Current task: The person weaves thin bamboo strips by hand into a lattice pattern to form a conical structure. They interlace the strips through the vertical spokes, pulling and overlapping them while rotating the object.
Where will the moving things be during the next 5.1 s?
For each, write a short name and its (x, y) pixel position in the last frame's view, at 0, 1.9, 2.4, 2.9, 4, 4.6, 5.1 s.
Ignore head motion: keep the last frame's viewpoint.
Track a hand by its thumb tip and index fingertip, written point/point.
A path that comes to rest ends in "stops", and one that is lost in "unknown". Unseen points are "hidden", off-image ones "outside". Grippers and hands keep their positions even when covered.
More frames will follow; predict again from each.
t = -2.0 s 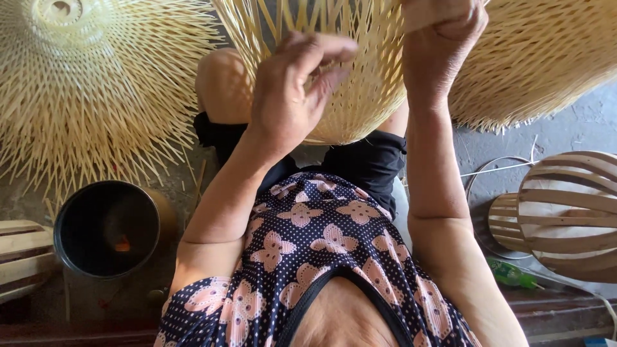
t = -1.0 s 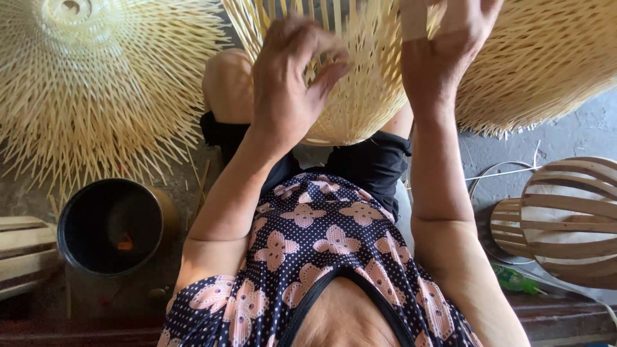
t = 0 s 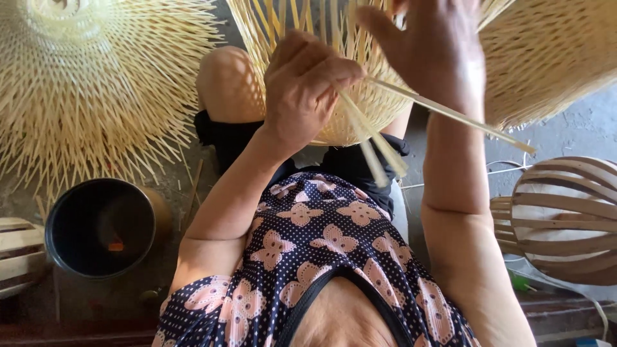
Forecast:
left hand: (370, 62)/(362, 61) (354, 53)/(347, 47) (346, 60)/(338, 62) (344, 55)/(331, 55) (346, 62)/(333, 63) (319, 42)/(281, 16) (352, 57)/(336, 29)
right hand: (367, 23)/outside (369, 34)/outside outside (433, 10)/(448, 0) outside (384, 7)/(402, 9) outside/(417, 2)

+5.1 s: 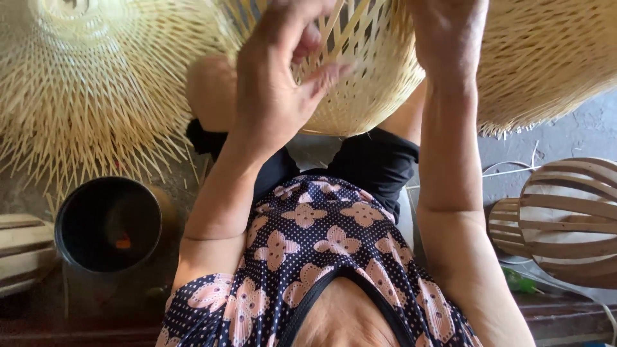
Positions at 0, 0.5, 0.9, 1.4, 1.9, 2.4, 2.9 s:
partly woven bamboo cone: (351, 60) (359, 64) stops
left hand: (349, 54)/(332, 27) (355, 60)/(340, 51) (359, 63)/(342, 56) (359, 55)/(341, 54) (359, 60)/(338, 21) (361, 64)/(351, 56) (360, 60)/(349, 55)
right hand: outside (404, 14)/outside (380, 52)/(392, 9) (428, 12)/(434, 18) outside/(477, 0) (417, 21)/(435, 27) (405, 6)/(415, 8)

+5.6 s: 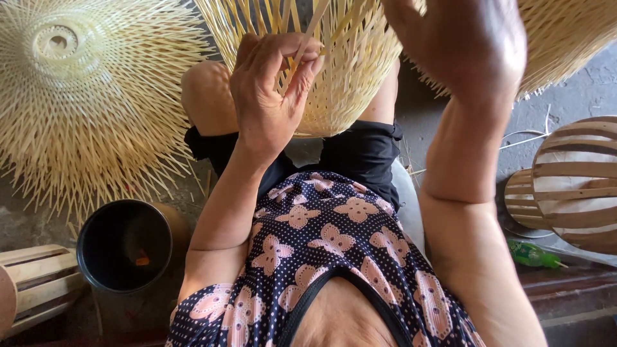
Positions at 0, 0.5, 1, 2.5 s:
partly woven bamboo cone: (334, 63) (326, 64) (329, 61) (320, 63)
left hand: (321, 55)/(311, 46) (320, 56)/(309, 46) (326, 57)/(315, 49) (323, 40)/(309, 32)

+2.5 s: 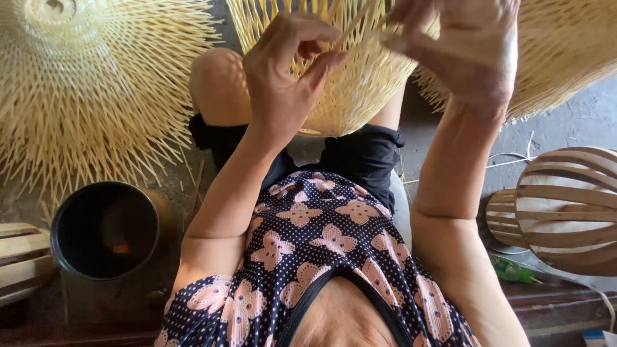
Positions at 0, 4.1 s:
left hand: (353, 42)/(342, 33) (352, 51)/(337, 47)
right hand: (391, 15)/(405, 5) (392, 23)/(421, 18)

